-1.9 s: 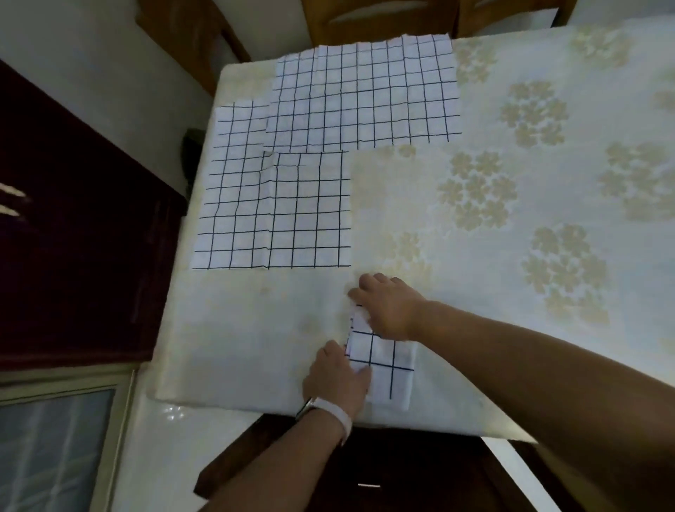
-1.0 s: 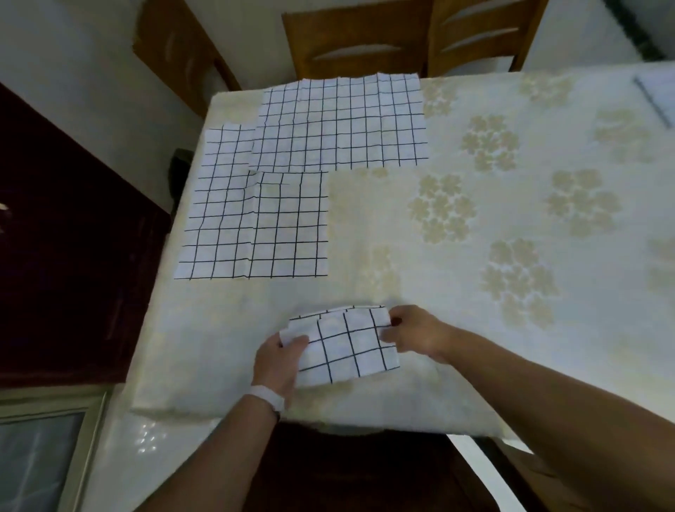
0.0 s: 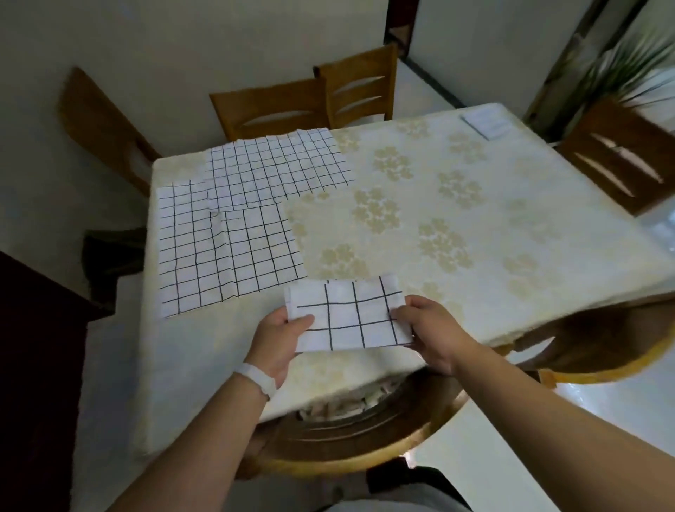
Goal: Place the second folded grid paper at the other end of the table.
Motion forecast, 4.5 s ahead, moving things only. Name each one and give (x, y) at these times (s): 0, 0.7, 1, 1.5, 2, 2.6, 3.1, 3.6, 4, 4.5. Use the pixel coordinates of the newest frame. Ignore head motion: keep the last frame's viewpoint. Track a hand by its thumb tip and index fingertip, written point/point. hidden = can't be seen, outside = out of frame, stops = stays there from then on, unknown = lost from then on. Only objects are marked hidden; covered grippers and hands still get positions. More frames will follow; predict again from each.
folded white grid cloth: (348, 314) (487, 367) (628, 422) outside outside outside outside outside outside outside
left hand: (313, 318)/(317, 307) (439, 347)/(446, 339) (571, 388)/(578, 383) outside outside outside outside outside outside outside
right hand: (389, 315)/(390, 312) (542, 383)/(528, 369) outside/(674, 435) outside outside outside outside outside outside outside

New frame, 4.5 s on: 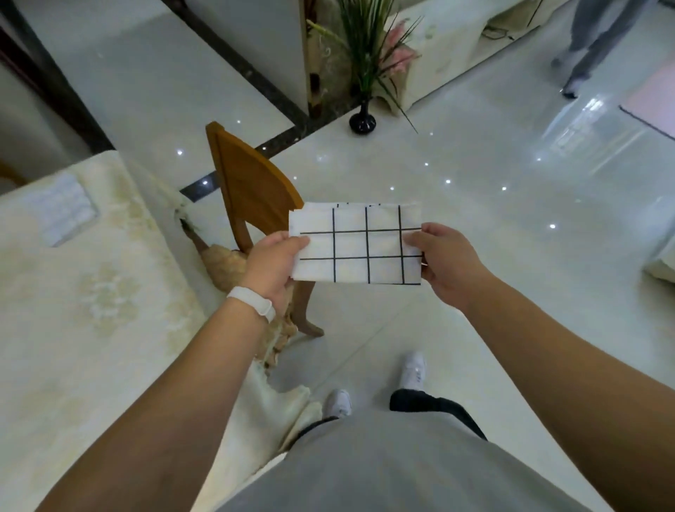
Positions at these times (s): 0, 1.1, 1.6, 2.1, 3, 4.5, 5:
folded white grid cloth: (355, 244) (332, 138) (264, 95) (215, 91) (159, 87) (74, 213) (85, 229)
left hand: (307, 237)/(306, 232) (312, 118)/(307, 121) (227, 67)/(226, 67) (178, 65)/(177, 67) (137, 68)/(139, 65) (42, 193)/(45, 188) (56, 213)/(56, 204)
right hand: (405, 240)/(401, 237) (379, 92)/(374, 91) (293, 47)/(288, 47) (235, 39)/(232, 35) (159, 15)/(156, 13) (17, 151)/(16, 142) (24, 175)/(22, 169)

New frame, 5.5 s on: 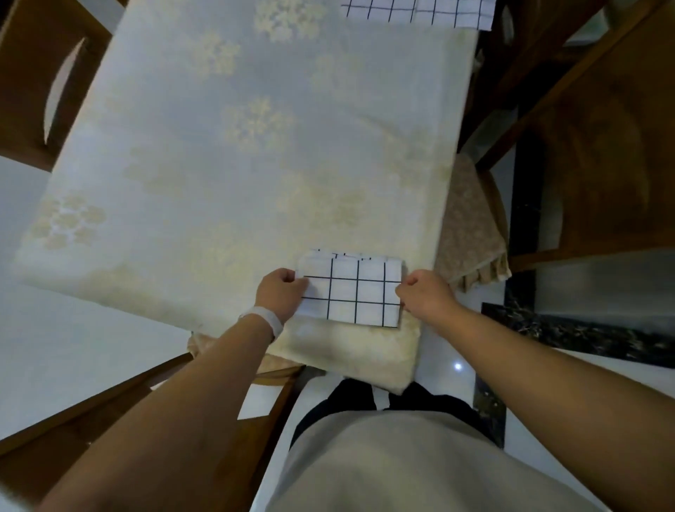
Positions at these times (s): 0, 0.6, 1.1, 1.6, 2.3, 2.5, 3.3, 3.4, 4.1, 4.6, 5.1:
folded white grid cloth: (349, 290) (350, 287) (352, 273) (352, 273) (352, 273) (352, 273) (352, 273) hidden hidden hidden hidden
left hand: (304, 279)/(301, 288) (284, 273)/(284, 268) (273, 309)/(270, 293) (242, 392)/(236, 361) outside outside outside outside outside outside outside
right hand: (402, 290)/(402, 298) (400, 282)/(401, 288) (337, 297)/(343, 284) (309, 366)/(311, 335) outside/(166, 481) outside outside outside outside outside outside

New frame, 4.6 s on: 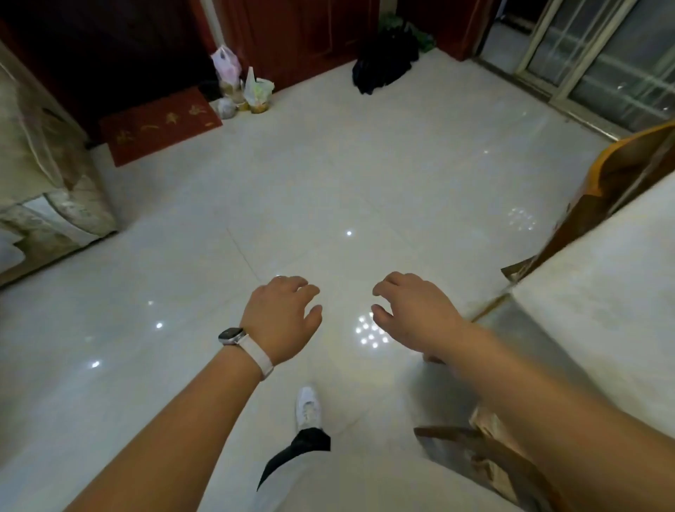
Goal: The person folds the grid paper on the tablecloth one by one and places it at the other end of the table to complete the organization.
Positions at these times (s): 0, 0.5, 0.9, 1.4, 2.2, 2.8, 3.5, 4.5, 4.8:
left hand: (316, 308)/(310, 299) (302, 210)/(305, 201) (346, 188)/(347, 183) (425, 128)/(425, 126) (473, 54)/(474, 59) (525, 46)/(527, 52) (638, 26)/(630, 37) outside outside
right hand: (374, 303)/(374, 290) (363, 225)/(372, 221) (394, 197)/(401, 198) (465, 142)/(469, 144) (510, 63)/(517, 70) (555, 59)/(560, 67) (657, 49)/(655, 60) outside outside

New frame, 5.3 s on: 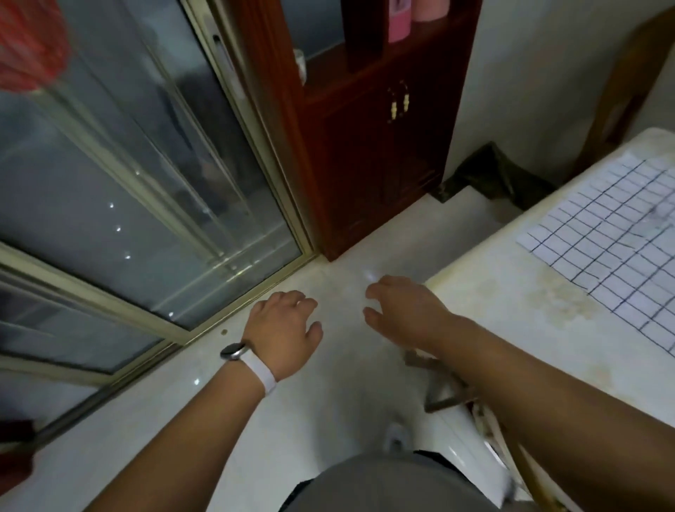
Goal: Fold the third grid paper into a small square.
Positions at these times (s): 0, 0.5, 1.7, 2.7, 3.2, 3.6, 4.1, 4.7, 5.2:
left hand: (318, 322)/(313, 305) (354, 243)/(354, 238) (385, 133)/(390, 135) (551, 110)/(564, 113) (612, 98)/(621, 107) (634, 126)/(654, 138) (666, 160)/outside (654, 183)/(665, 201) (656, 218)/(657, 227)
right hand: (361, 306)/(365, 290) (400, 244)/(406, 239) (418, 149)/(429, 153) (562, 132)/(569, 146) (613, 115)/(624, 131) (622, 149)/(634, 169) (623, 199)/(633, 220) (607, 235)/(618, 256) (594, 257)/(606, 272)

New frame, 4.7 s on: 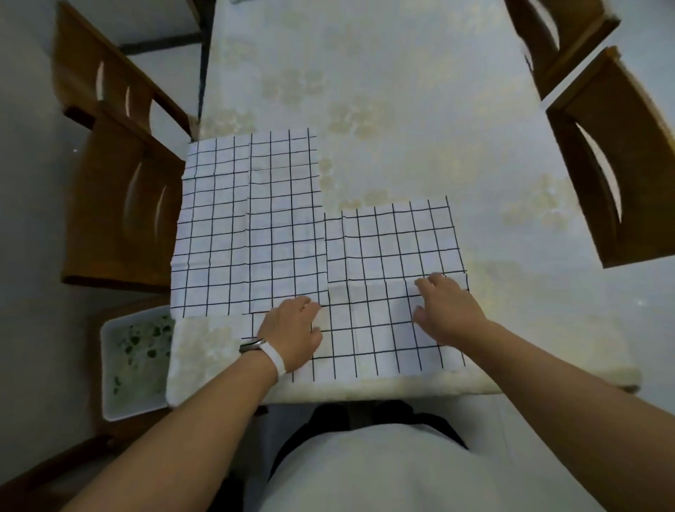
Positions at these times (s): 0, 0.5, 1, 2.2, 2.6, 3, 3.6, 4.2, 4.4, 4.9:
large white grid cloth: (356, 291) (356, 291) (371, 295) (392, 298) (395, 300) (401, 298) (428, 291) (426, 297) (433, 291) (448, 276)
left hand: (318, 326)/(319, 304) (348, 294)/(345, 289) (355, 285)/(354, 283) (370, 295)/(369, 291) (373, 291)/(373, 291) (368, 294)/(370, 295) (388, 294)/(386, 293) (359, 294)/(359, 303) (350, 295)/(353, 298) (345, 260)/(350, 260)
right hand: (418, 306)/(419, 284) (435, 297)/(430, 281) (461, 303)/(453, 295) (456, 304)/(454, 291) (443, 303)/(437, 290) (444, 299)/(435, 290) (484, 291)/(481, 287) (514, 296)/(504, 291) (538, 299)/(532, 296) (581, 258)/(581, 261)

